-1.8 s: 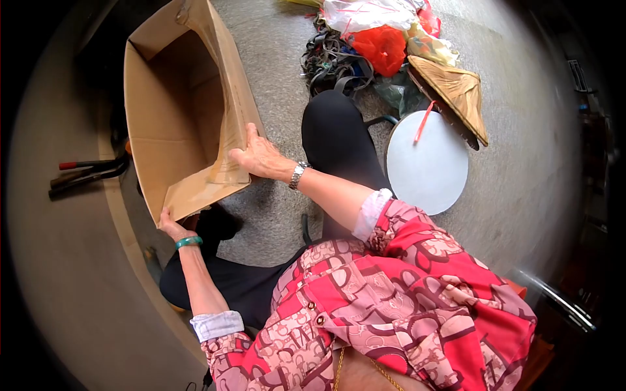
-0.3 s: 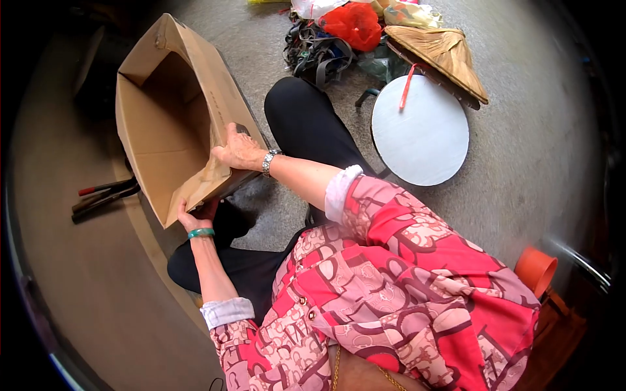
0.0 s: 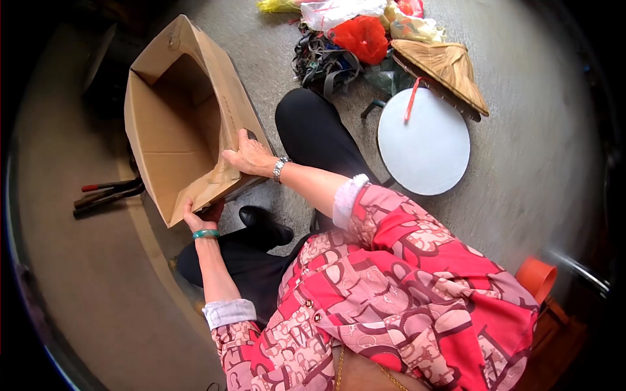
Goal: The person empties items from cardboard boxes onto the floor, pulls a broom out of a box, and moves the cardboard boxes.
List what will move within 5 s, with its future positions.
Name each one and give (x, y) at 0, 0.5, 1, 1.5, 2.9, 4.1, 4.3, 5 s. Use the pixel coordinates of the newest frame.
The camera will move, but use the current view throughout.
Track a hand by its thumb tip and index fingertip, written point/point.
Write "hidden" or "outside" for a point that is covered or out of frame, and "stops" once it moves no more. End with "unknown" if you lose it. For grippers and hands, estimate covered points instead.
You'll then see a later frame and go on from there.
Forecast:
large open cardboard box: (193, 122) (186, 132) (191, 143) (192, 150) (199, 133) (199, 160) (200, 161) (202, 167)
dirty beige work glove: hidden hidden hidden hidden hidden (327, 107) (327, 122) (353, 91)
flat metal plate with small box: hidden hidden hidden hidden (338, 60) (318, 78) stops
gray strap bundle: (340, 70) (340, 70) (349, 81) (364, 122) stops
left hand: (189, 197)/(200, 187) (180, 206)/(190, 196) (178, 229)/(188, 218) (176, 238)/(186, 226) (178, 210)/(187, 202) (173, 229)/(182, 217) stops
right hand: (228, 155)/(246, 136) (248, 113)/(257, 108) (352, 77)/(354, 65) (342, 60)/(351, 66) (360, 65)/(362, 67) (333, 115)/(343, 111) (343, 125)/(344, 125) (332, 140)/(329, 134)

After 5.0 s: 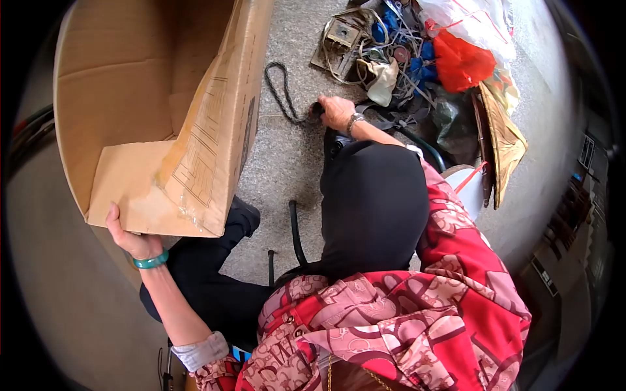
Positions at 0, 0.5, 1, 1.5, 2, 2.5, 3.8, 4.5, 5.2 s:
large open cardboard box: (159, 103) (158, 85) (160, 83) (181, 81) (165, 58) (171, 2) stops
left hand: (112, 205)/(120, 183) (116, 188)/(127, 172) (118, 186)/(129, 168) (118, 202)/(138, 181) (132, 189)/(154, 183) (167, 332)/(166, 316) unknown
right hand: (326, 113)/(324, 105) (413, 83)/(408, 85) (354, 116)/(349, 110) (307, 115)/(308, 115) (382, 86)/(397, 85) (509, 259)/(503, 251) unknown

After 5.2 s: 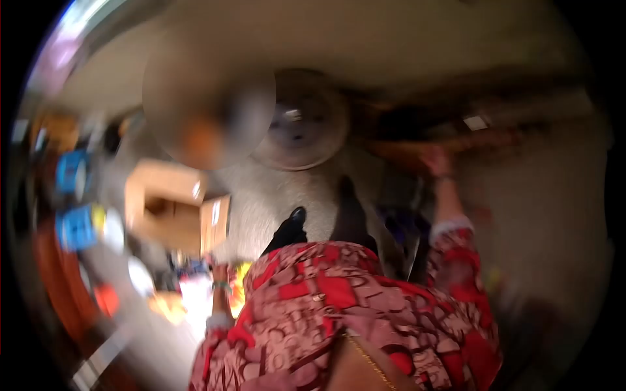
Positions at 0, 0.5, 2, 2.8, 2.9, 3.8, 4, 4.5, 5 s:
straw broom with red-wrapped handle: (416, 152) (416, 152) (443, 141) (422, 132) (421, 128) (410, 120) stops
left hand: (225, 260)/(230, 265) (289, 278)/(288, 278) (292, 277)/(291, 278) (294, 272)/(293, 271) (295, 272)/(294, 271) (286, 272)/(284, 273) (282, 273)/(281, 274) (272, 281)/(271, 283) (303, 261)/(300, 265)
right hand: (434, 142)/(430, 144) (467, 118)/(468, 118) (485, 144)/(482, 136) (462, 128)/(456, 123) (459, 123)/(455, 117) (491, 134)/(485, 133) (490, 134)/(484, 135) (485, 130)/(477, 129) (486, 139)/(483, 137)

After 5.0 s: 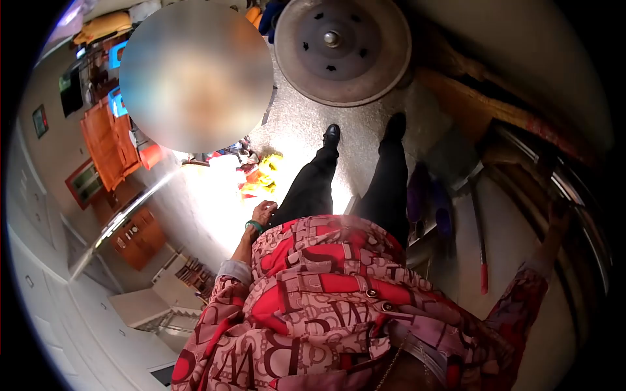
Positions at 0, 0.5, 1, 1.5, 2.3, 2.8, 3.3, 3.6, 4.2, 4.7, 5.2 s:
straw broom with green-wrapped handle: hidden hidden (520, 250) (246, 207) (152, 155) (169, 131) (178, 124) (200, 115) (199, 110) (196, 109) (189, 113)
left hand: (276, 204)/(276, 204) (282, 199)/(283, 201) (271, 195)/(275, 195) (238, 196)/(242, 196) (154, 143)/(158, 138) (175, 123)/(184, 122) (207, 133)/(209, 137) (212, 129)/(213, 128) stops
right hand: (568, 206)/(566, 200) (549, 227)/(554, 221) (519, 288)/(525, 289) (115, 379)/(89, 346) (141, 168)/(146, 157) (164, 161)/(165, 138) (180, 138)/(182, 123) (205, 127)/(202, 115) (203, 123)/(203, 111) (202, 119)/(199, 107) (192, 124)/(192, 111)

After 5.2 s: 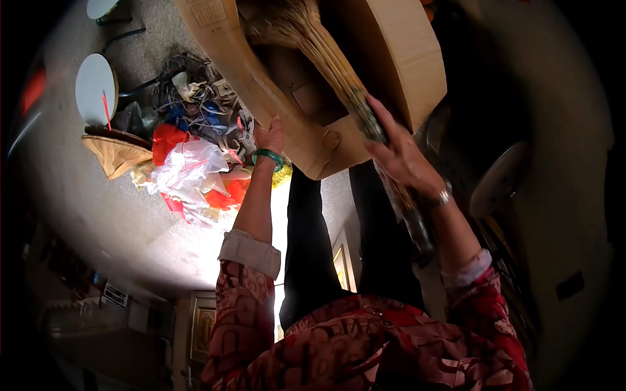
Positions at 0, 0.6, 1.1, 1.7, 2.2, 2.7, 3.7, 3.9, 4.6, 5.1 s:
large open cardboard box: (318, 68) (314, 56) (318, 50) (323, 61) (309, 39) (300, 42) (301, 40) (303, 45) (299, 42) (302, 49)
straw broom with green-wrapped handle: (347, 88) (353, 58) (369, 125) (362, 84) (356, 79) (358, 80) (328, 68) (313, 54) (319, 108) (339, 112)
left hand: (277, 116)/(268, 108) (277, 116)/(268, 108) (279, 115)/(269, 107) (280, 112)/(256, 104) outside outside outside outside stops
right hand: (370, 146)/(374, 100) (394, 134)/(393, 78) (398, 206)/(405, 159) (385, 143)/(392, 109) (384, 140)/(394, 108) (387, 135)/(395, 107) (343, 131)/(360, 96) (316, 98)/(335, 83) (318, 146)/(310, 157) (339, 156)/(322, 168)

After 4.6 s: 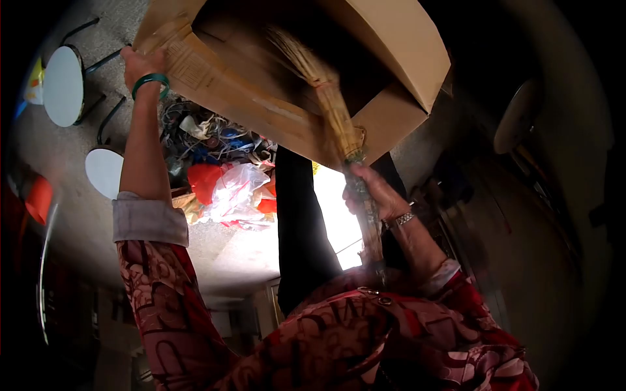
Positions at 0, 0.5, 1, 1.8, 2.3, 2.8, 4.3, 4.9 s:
large open cardboard box: (293, 64) (299, 67) (302, 70) (328, 78) (339, 77) (334, 81) (333, 200) (327, 196)
straw broom with green-wrapped handle: (342, 132) (360, 130) (374, 142) (391, 84) (385, 114) (451, 160) (473, 207) (475, 185)
left hand: (165, 46)/(131, 49) (165, 45)/(130, 51) (247, 105)/(216, 112) (352, 152)/(344, 148) (358, 145)/(358, 136) (346, 172)/(340, 163) (281, 246)/(252, 250) (261, 251)/(247, 239)
right hand: (354, 168)/(350, 176) (373, 171)/(362, 180) (393, 188)/(392, 178) (442, 107)/(430, 83) (434, 111)/(412, 95) (487, 203)/(493, 172) (494, 236)/(494, 219) (478, 216)/(488, 199)

